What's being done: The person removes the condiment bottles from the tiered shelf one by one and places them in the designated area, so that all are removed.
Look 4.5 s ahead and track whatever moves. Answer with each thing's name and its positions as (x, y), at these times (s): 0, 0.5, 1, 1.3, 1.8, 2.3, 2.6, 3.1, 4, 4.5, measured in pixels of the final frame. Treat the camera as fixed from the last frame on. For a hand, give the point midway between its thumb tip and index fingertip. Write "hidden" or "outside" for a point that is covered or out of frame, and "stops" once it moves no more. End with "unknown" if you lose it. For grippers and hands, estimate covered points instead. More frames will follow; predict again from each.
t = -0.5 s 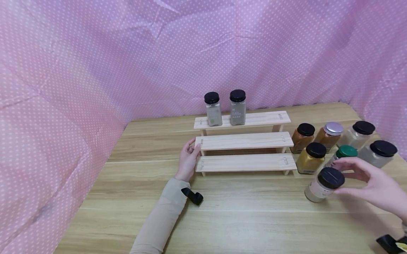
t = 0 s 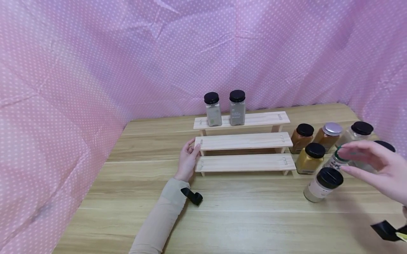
right hand: (342, 158) (321, 146) (262, 112) (251, 104) (247, 105) (243, 106) (241, 106) (237, 106) (236, 106) (240, 99)

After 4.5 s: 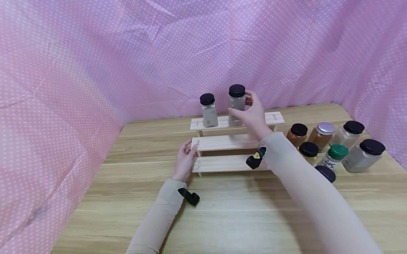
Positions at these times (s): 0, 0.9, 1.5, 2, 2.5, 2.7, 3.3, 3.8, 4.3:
square jar of grey powder with black lid: (237, 104) (265, 92) (297, 119) (337, 139) (358, 158) (364, 163) (355, 176) (351, 181) (350, 182)
right hand: (235, 100) (261, 89) (296, 118) (337, 138) unknown

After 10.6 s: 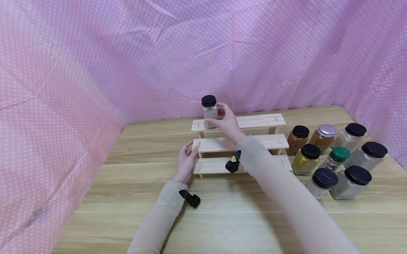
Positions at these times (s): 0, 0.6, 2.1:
square jar of off-white powder with black lid: (211, 112) (210, 113) (257, 118)
right hand: (209, 111) (209, 112) (252, 116)

